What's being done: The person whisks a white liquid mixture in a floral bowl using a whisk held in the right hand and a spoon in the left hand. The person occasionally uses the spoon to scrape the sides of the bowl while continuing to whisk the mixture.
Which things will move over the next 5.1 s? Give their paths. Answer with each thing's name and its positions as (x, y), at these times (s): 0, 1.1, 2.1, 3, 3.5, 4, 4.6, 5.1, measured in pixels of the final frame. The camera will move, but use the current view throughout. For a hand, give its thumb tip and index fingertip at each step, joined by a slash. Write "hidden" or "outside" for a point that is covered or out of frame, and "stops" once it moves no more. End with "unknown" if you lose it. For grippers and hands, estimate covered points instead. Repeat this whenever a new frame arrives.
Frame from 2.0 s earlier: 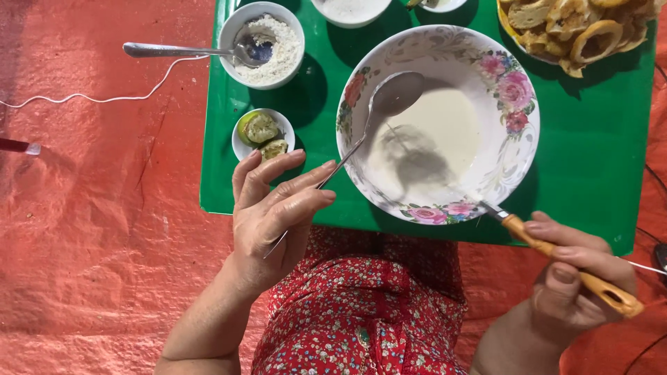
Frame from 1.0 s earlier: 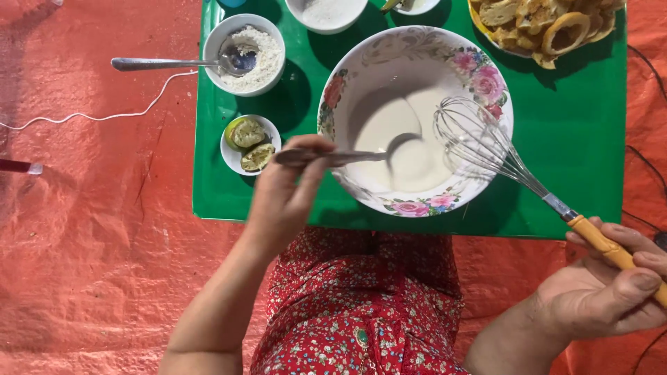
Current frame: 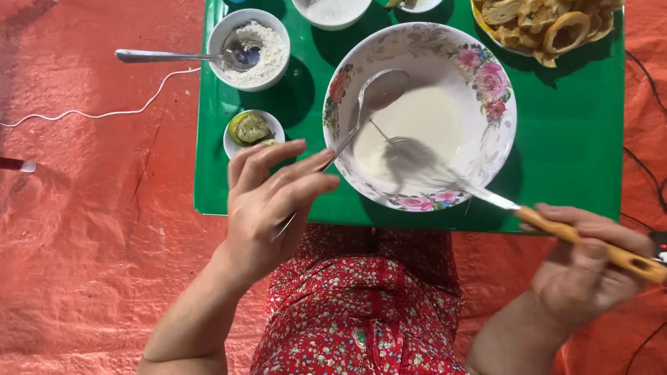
wire whisk with orange handle: (502, 203) (581, 204) (519, 210) (508, 186) (511, 202) (527, 184) (508, 203) (508, 188)
small metal ladle spoon: (340, 149) (395, 122) (365, 127) (350, 134) (359, 149) (356, 151) (373, 150) (337, 150)
left hand: (312, 184)/(335, 180) (365, 123)/(375, 111) (349, 156)/(363, 154) (337, 155)/(349, 153) (353, 167)/(369, 166) (332, 169)/(347, 161) (349, 169)/(359, 163) (319, 170)/(328, 160)
right hand: (590, 235)/(588, 232) outside (599, 262)/(597, 251) (563, 242)/(563, 232) (574, 267)/(576, 254) (582, 252)/(585, 242) (576, 265)/(576, 251) (574, 248)/(578, 234)

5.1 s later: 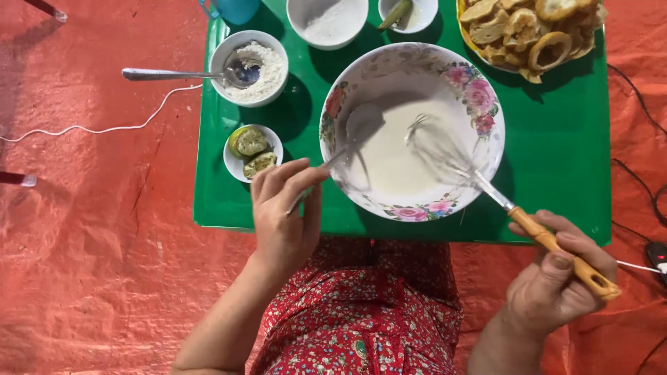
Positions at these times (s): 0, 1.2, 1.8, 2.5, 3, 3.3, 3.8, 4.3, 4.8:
wire whisk with orange handle: (498, 197) (485, 188) (546, 197) (499, 188) (501, 213) (495, 218) (511, 207) (497, 207) (523, 192)
small metal ladle spoon: (332, 160) (317, 180) (370, 170) (323, 168) (333, 171) (321, 176) (335, 181) (333, 160) (351, 173)
left hand: (316, 179)/(324, 171) (295, 207)/(303, 205) (352, 184)/(361, 175) (290, 190)/(300, 182) (312, 189)/(325, 183) (297, 199)/(308, 185) (307, 204)/(319, 192) (306, 185)/(318, 173) (321, 180)/(327, 177)
right hand: (564, 254)/(567, 241) (558, 223)/(559, 213) (620, 266)/(625, 258) (559, 238)/(567, 227) (577, 261)/(594, 246) (569, 270)/(574, 250) (568, 261)/(569, 246) (570, 252)/(561, 234) (585, 236)/(583, 225)

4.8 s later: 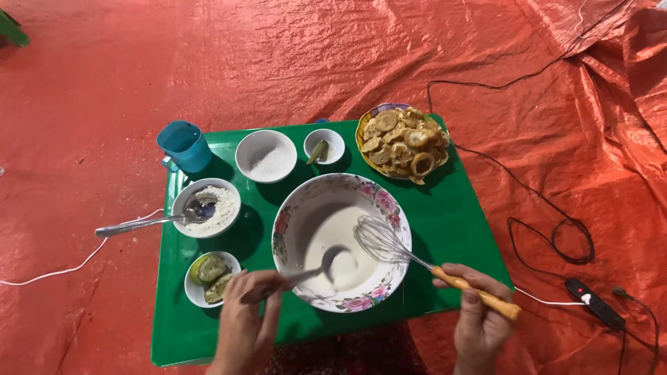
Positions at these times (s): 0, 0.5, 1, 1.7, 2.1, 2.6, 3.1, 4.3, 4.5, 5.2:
wire whisk with orange handle: (427, 266) (445, 284) (411, 283) (436, 282) (415, 275) (413, 277) (434, 280) (432, 280) (413, 275) (406, 253)
small metal ladle spoon: (302, 277) (305, 251) (271, 261) (291, 253) (284, 278) (291, 283) (308, 273) (310, 272) (283, 285) (293, 300)
left hand: (279, 288)/(284, 284) (288, 271)/(293, 259) (250, 282)/(257, 271) (277, 269)/(283, 260) (257, 296)/(263, 284) (264, 299)/(270, 287) (292, 285)/(297, 275) (292, 287)/(295, 276) (257, 304)/(264, 293) (276, 322)/(283, 312)
right hand: (472, 290)/(470, 281) (506, 320)/(501, 308) (464, 307)/(459, 296) (492, 313)/(485, 301) (462, 307)/(457, 297) (466, 307)/(460, 296) (487, 316)/(483, 304) (489, 314)/(480, 302) (467, 299)/(459, 290) (448, 273)/(441, 267)

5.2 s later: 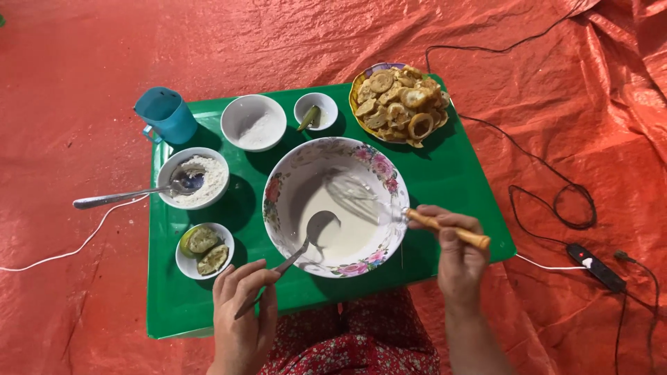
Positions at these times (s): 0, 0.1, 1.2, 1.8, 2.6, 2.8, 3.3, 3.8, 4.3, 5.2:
wire whisk with orange handle: (401, 211) (403, 217) (387, 202) (389, 221) (414, 245) (421, 251) (413, 237) (423, 244) (402, 227) (402, 236)
small metal ladle spoon: (286, 265) (285, 264) (288, 249) (259, 272) (269, 238) (279, 247) (269, 267) (262, 242) (268, 282) (257, 270)
large floral mixing bowl: (336, 207) (336, 207) (335, 206) (323, 231) stops
left hand: (269, 287)/(275, 277) (267, 287)/(273, 274) (269, 266)/(280, 244) (236, 294)/(246, 273) (259, 253)/(269, 238) (265, 260)/(272, 244) (256, 280)/(261, 265) (248, 257)/(254, 243) (250, 295)/(265, 282) (243, 295)/(255, 279)
right hand: (446, 228)/(439, 223) (455, 229)/(445, 225) (433, 211)/(425, 207) (434, 233)/(429, 231) (457, 265)/(454, 263) (469, 272)/(462, 266) (463, 252)/(456, 247) (477, 266)/(469, 258) (454, 240)/(449, 234) (463, 249)/(457, 240)

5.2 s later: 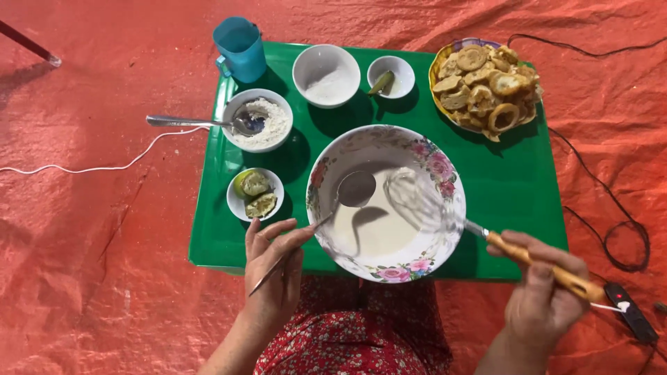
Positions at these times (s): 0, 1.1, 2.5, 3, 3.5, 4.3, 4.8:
wire whisk with orange handle: (479, 230) (452, 217) (457, 215) (457, 215) (457, 215) (466, 224) (495, 248)
small metal ladle spoon: (316, 226) (306, 220) (305, 211) (305, 211) (305, 211) (322, 228) (304, 214)
left hand: (296, 247)/(311, 234) (286, 240)/(299, 225) unknown
right hand: (540, 262)/(534, 250) (514, 247)/(509, 238) (252, 342)/(264, 342) (252, 344)/(250, 338) (419, 324)/(412, 319) (516, 241)/(514, 237) (571, 278)/(570, 269)

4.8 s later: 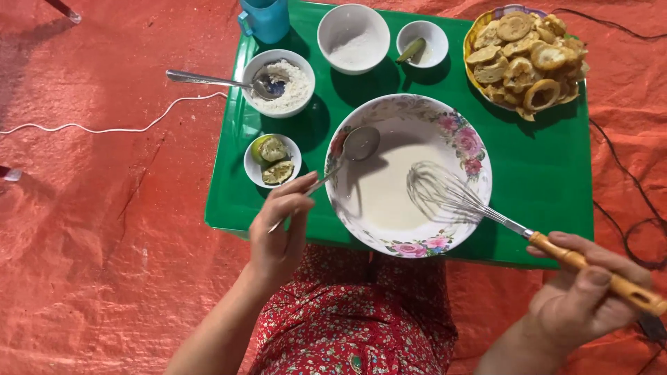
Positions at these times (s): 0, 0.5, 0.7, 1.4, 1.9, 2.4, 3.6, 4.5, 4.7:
wire whisk with orange handle: (519, 229) (563, 253) (539, 229) (519, 233) (537, 240) (553, 248) (567, 250) (514, 213) (466, 197)
small metal ladle spoon: (322, 181) (392, 177) (372, 212) (387, 162) (371, 201) (379, 163) (382, 139) (359, 152) (354, 148)
left hand: (305, 206)/(311, 205) (375, 196)/(382, 195) (352, 221)/(361, 223) (372, 204)/(389, 199) (356, 195)/(364, 190) (373, 181)/(380, 176) (377, 144)/(383, 139) (332, 156)/(346, 162) (324, 156)/(338, 165)
right hand: (601, 264)/(600, 255) (663, 334)/(652, 310) (615, 282)/(616, 272) (592, 287)/(589, 275) (618, 299)/(619, 290) (644, 322)/(638, 306) (665, 333)/(653, 309) (587, 238)/(587, 233) (535, 217)/(532, 210)

